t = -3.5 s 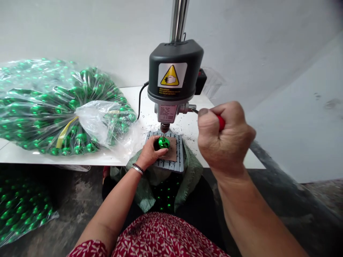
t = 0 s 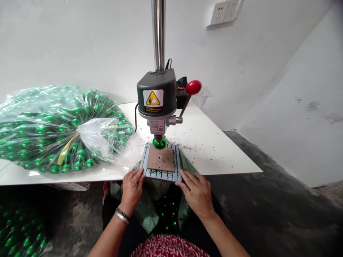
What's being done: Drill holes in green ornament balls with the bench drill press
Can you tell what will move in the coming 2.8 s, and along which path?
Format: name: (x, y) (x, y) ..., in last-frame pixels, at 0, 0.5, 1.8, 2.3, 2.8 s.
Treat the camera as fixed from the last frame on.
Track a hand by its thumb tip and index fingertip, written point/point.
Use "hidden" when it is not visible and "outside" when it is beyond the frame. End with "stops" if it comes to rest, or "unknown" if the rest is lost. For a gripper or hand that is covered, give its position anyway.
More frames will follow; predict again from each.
green ornament ball: (159, 142) (159, 142) (163, 160) (163, 192) (166, 213)
left hand: (142, 176)/(143, 170) (145, 178)/(145, 171) (141, 184)/(145, 172) (150, 200)/(152, 183) (166, 228)/(162, 196)
right hand: (179, 183)/(180, 172) (181, 179)/(181, 169) (159, 165)/(162, 154) (159, 203)/(160, 181) (168, 195)/(168, 220)

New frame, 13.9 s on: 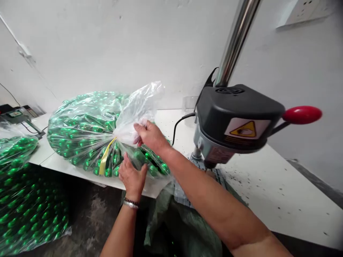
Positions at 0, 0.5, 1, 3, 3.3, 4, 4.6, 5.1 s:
clear plastic bag of green balls: (107, 136) (105, 136) (107, 125) (105, 131) stops
green ornament ball: hidden (148, 184) (148, 184) outside outside outside outside (171, 231)
green ornament ball: hidden hidden hidden hidden hidden outside outside (170, 205)
left hand: (140, 165)/(122, 154) (128, 174)/(114, 170) (135, 178)/(124, 171) outside/(170, 253) (177, 254)/outside outside/(186, 256) outside/(185, 252) (178, 216)/(170, 194)

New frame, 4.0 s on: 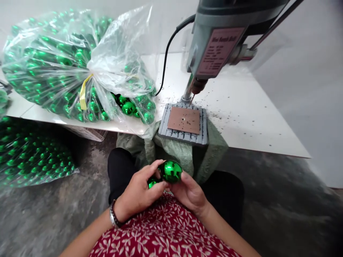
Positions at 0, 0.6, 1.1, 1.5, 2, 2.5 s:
green ornament ball: (153, 183) (156, 184) (153, 148) (141, 124) (140, 115) (141, 120)
green ornament ball: (171, 171) (168, 173) (153, 129) (133, 107) (135, 101) (132, 108)
left hand: (163, 183)/(163, 161) (167, 186)/(164, 160) (159, 132)/(155, 123) (136, 105)/(135, 102) (140, 100)/(134, 97) (137, 105)/(131, 105)
right hand: (178, 174)/(165, 166) (175, 167)/(157, 171) unknown

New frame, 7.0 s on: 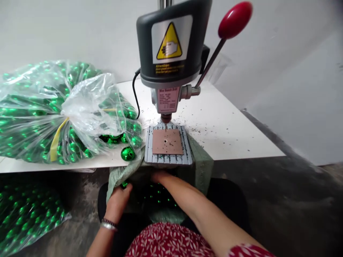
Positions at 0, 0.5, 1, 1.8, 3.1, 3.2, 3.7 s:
green ornament ball: (124, 185) (132, 187) (154, 151) (151, 140) (156, 140) (156, 138) (159, 135)
green woven sack: (161, 189) (162, 188) (165, 185) (170, 188) stops
left hand: (127, 186)/(128, 183) (137, 185)/(135, 182) (157, 157)/(151, 145) (150, 137)/(151, 137) (154, 135)/(156, 135) (154, 134)/(155, 132) (164, 135)/(156, 127)
right hand: (146, 184)/(149, 179) (155, 176)/(156, 172) (166, 210)/(167, 204) (218, 123)/(207, 119) outside/(234, 16) outside/(232, 16) outside/(239, 14)

